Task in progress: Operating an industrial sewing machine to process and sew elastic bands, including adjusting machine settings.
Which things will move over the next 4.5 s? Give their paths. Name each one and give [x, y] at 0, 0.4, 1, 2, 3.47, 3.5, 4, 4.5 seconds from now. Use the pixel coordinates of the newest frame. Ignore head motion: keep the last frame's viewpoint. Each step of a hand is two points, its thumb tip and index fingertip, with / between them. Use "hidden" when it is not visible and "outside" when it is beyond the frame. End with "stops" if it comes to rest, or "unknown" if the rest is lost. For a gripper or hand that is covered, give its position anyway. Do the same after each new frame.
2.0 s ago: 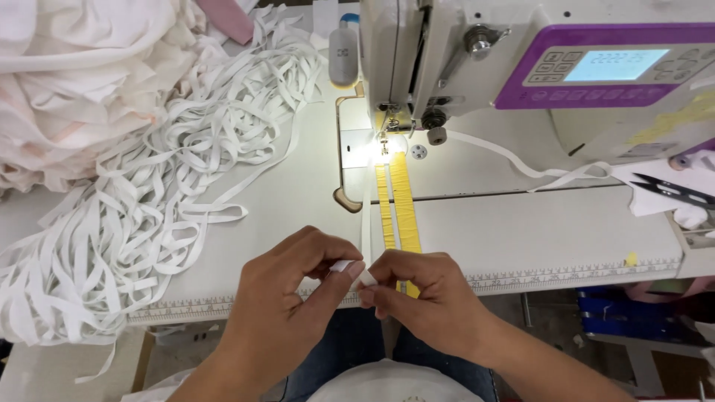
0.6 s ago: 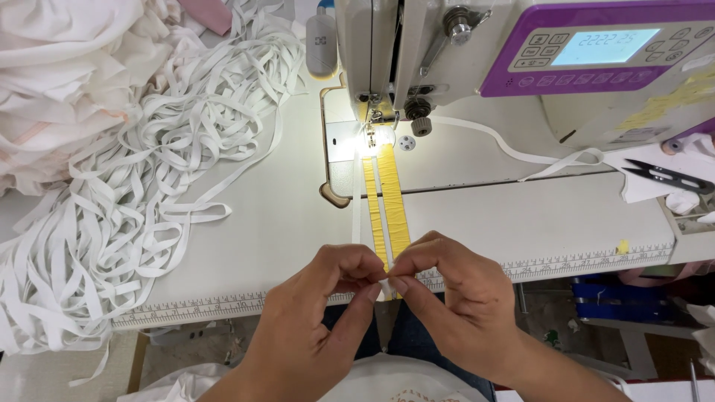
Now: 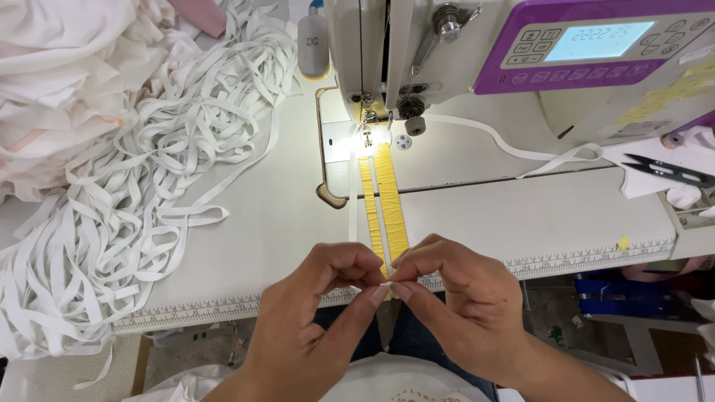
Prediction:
white elastic band: [387, 286] [387, 286] [386, 303] [372, 284] [375, 152] [375, 151] [372, 155] [370, 160]
left hand: [375, 288]/[374, 265] [379, 290]/[383, 289] [377, 299]/[382, 295] [358, 281]/[361, 285] [363, 155]/[358, 158] [362, 154]/[357, 158] [362, 153]/[351, 155] [353, 145]/[345, 147]
right hand: [402, 283]/[397, 281] [405, 288]/[402, 285] [396, 320]/[403, 310] [393, 291]/[385, 280] [414, 168]/[409, 157] [413, 164]/[409, 151] [388, 166]/[372, 146] [390, 161]/[374, 147]

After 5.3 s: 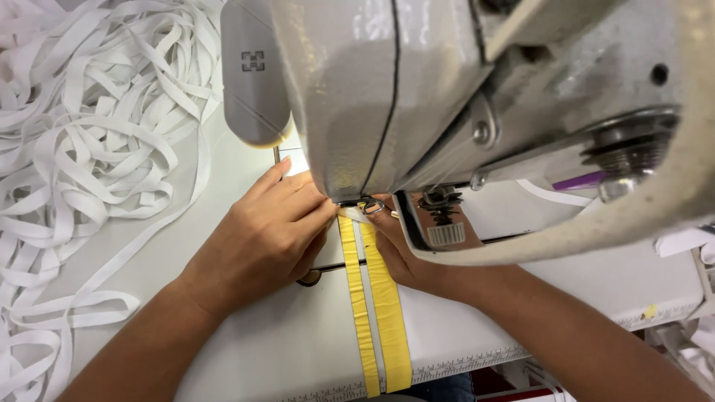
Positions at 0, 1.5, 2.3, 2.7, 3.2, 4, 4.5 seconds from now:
left hand: [324, 207]/[315, 226] [319, 210]/[301, 234] [322, 209]/[308, 230] [318, 216]/[293, 243] [325, 214]/[305, 234] [316, 210]/[299, 232] [318, 207]/[292, 233]
right hand: [383, 231]/[373, 209] [396, 203]/[408, 215] [404, 228]/[385, 232] [391, 210]/[375, 218] [396, 205]/[410, 211] [386, 207]/[409, 218] [407, 208]/[408, 211]

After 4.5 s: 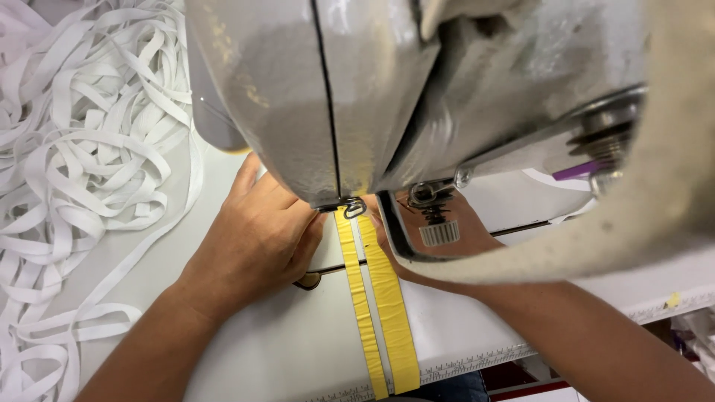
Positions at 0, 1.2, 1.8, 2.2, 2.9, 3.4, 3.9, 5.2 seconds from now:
white elastic band: hidden hidden [364, 198] [362, 197] [343, 198] outside outside outside
black thread snips: hidden [713, 186] [713, 186] [713, 186] [713, 186] [713, 186] [713, 186] [664, 241]
left hand: [314, 206]/[289, 233] [315, 195]/[314, 211] [315, 195]/[325, 207] [315, 194]/[308, 217] [305, 191]/[316, 178] [370, 397]/[377, 380] outside outside
right hand: [405, 202]/[407, 205] [448, 183]/[466, 205] [445, 185]/[455, 212] [397, 204]/[399, 192] [390, 208]/[372, 186] outside outside [698, 288]/[701, 260]

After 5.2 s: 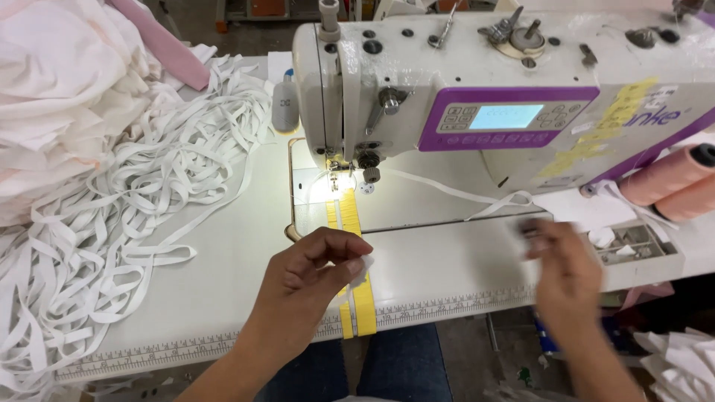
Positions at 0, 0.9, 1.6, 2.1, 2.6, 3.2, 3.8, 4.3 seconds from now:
white elastic band: [361, 266] [323, 249] [326, 240] [300, 213] [220, 222] stops
black thread snips: [531, 231] [363, 260] [390, 256] [359, 235] [408, 226] [360, 258] [388, 262] [395, 311]
left hand: [359, 264]/[367, 254] [334, 277]/[328, 246] [329, 265]/[339, 229] [302, 226]/[293, 186] [331, 263]/[339, 268] [326, 248]/[342, 231] [323, 293]/[330, 293] [315, 276]/[338, 264]
right hand: [540, 247]/[531, 224] [346, 273]/[351, 250] [378, 265]/[371, 260] [317, 242]/[318, 243] [359, 227]/[359, 232] [314, 275]/[330, 270] [353, 269]/[344, 275] [361, 286]/[344, 305]

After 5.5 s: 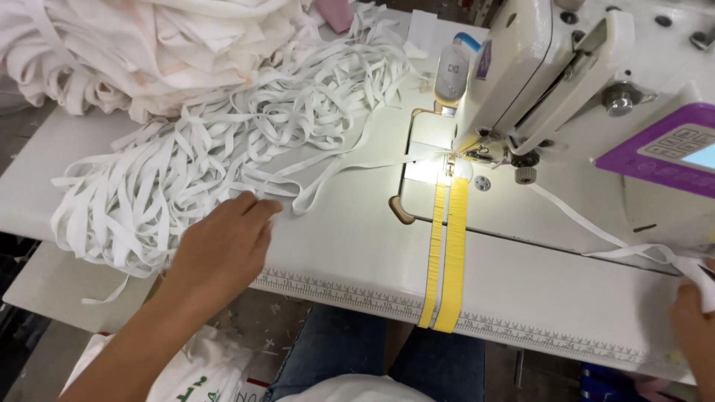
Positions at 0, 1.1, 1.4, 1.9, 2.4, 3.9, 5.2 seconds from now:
white elastic band: [316, 184] [343, 160] [360, 243] [376, 218] [417, 257] [408, 172] [414, 169]
left hand: [263, 226]/[277, 207] [329, 169]/[336, 172] [357, 230]/[361, 235] [368, 200]/[373, 205] [410, 255]/[410, 260] [404, 166]/[405, 175] [410, 164]/[409, 173]
right hand: [688, 278]/[701, 272] [423, 284]/[413, 264] [394, 240]/[377, 212] [410, 247]/[401, 227] [427, 250]/[427, 250] [418, 170]/[413, 177] [421, 171]/[421, 179]

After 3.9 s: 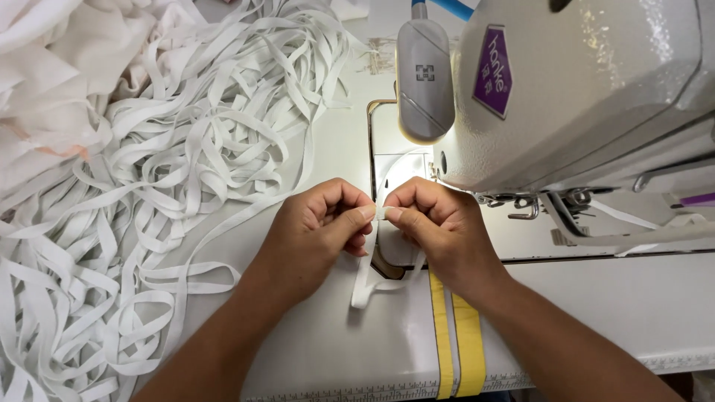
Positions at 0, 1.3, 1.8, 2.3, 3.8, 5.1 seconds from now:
white elastic band: [378, 214] [383, 214] [379, 214] [380, 220] [364, 209] [370, 208]
left hand: [369, 209]/[373, 219] [377, 211]/[380, 223] [372, 209]/[372, 222] [372, 216]/[378, 229] [358, 198]/[364, 216] [360, 201]/[366, 216]
right hand: [391, 208]/[385, 218] [395, 213]/[399, 226] [390, 215]/[393, 223] [389, 223]/[382, 219] [378, 215]/[378, 227] [394, 205]/[388, 221]

